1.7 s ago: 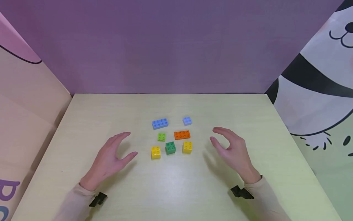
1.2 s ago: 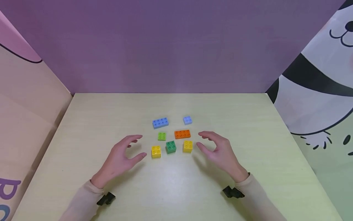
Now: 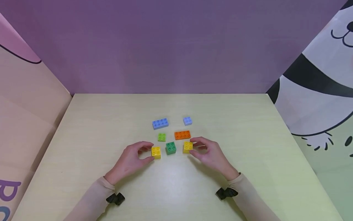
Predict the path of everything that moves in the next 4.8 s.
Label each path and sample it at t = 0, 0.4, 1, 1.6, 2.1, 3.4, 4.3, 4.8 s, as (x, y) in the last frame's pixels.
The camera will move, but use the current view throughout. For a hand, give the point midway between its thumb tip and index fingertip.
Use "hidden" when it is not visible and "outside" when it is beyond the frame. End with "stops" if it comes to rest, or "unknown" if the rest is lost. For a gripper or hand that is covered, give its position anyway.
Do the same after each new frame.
yellow square brick: (156, 153) (156, 153) (156, 153) (158, 150) (164, 145) (186, 139) (190, 139) (190, 140)
left hand: (161, 151) (162, 151) (162, 151) (164, 148) (170, 144) (190, 139) (195, 138) (194, 139)

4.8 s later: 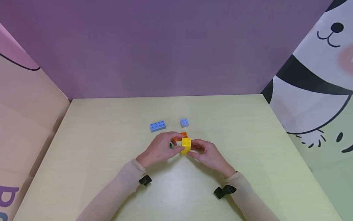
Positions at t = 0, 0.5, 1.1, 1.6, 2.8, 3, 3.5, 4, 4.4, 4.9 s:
left hand: (191, 142) (191, 144) (191, 145) (190, 145) (194, 144) (194, 144) (190, 147) (190, 148) (190, 149) (183, 148)

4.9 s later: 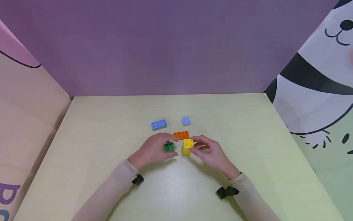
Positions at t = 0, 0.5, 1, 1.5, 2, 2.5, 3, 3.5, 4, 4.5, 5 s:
yellow square brick: (188, 145) (188, 145) (188, 146) (188, 145) (189, 146) (188, 146) (188, 146) (189, 147) (188, 150) stops
dark green square brick: (169, 147) (169, 147) (169, 149) (170, 148) (172, 144) (174, 141) (176, 139) (184, 140) (189, 142) stops
left hand: (185, 147) (177, 149) (176, 149) (177, 147) (179, 143) (179, 139) (183, 137) (190, 138) (194, 141) stops

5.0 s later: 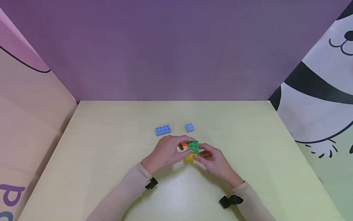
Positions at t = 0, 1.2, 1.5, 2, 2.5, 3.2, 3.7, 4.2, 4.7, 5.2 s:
orange rectangular brick: (185, 144) (185, 144) (185, 144) (185, 144) (185, 144) (185, 139) (183, 139) (182, 140) (184, 134) (184, 131)
left hand: (200, 146) (200, 147) (200, 146) (200, 146) (189, 142) (191, 140) (190, 141) (189, 140) (188, 137) (188, 135)
right hand: (199, 151) (201, 144) stops

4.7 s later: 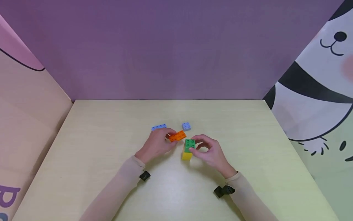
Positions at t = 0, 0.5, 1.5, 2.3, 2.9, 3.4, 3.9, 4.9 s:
orange rectangular brick: (178, 136) (176, 134) (185, 143) (188, 142) (188, 140) (187, 141) stops
left hand: (184, 138) (183, 136) (191, 145) stops

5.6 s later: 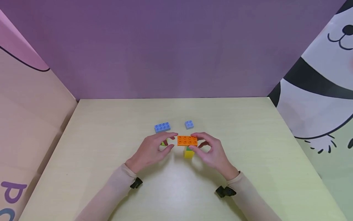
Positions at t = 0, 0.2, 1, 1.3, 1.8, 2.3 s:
left hand: (182, 140) (178, 139) (175, 141) stops

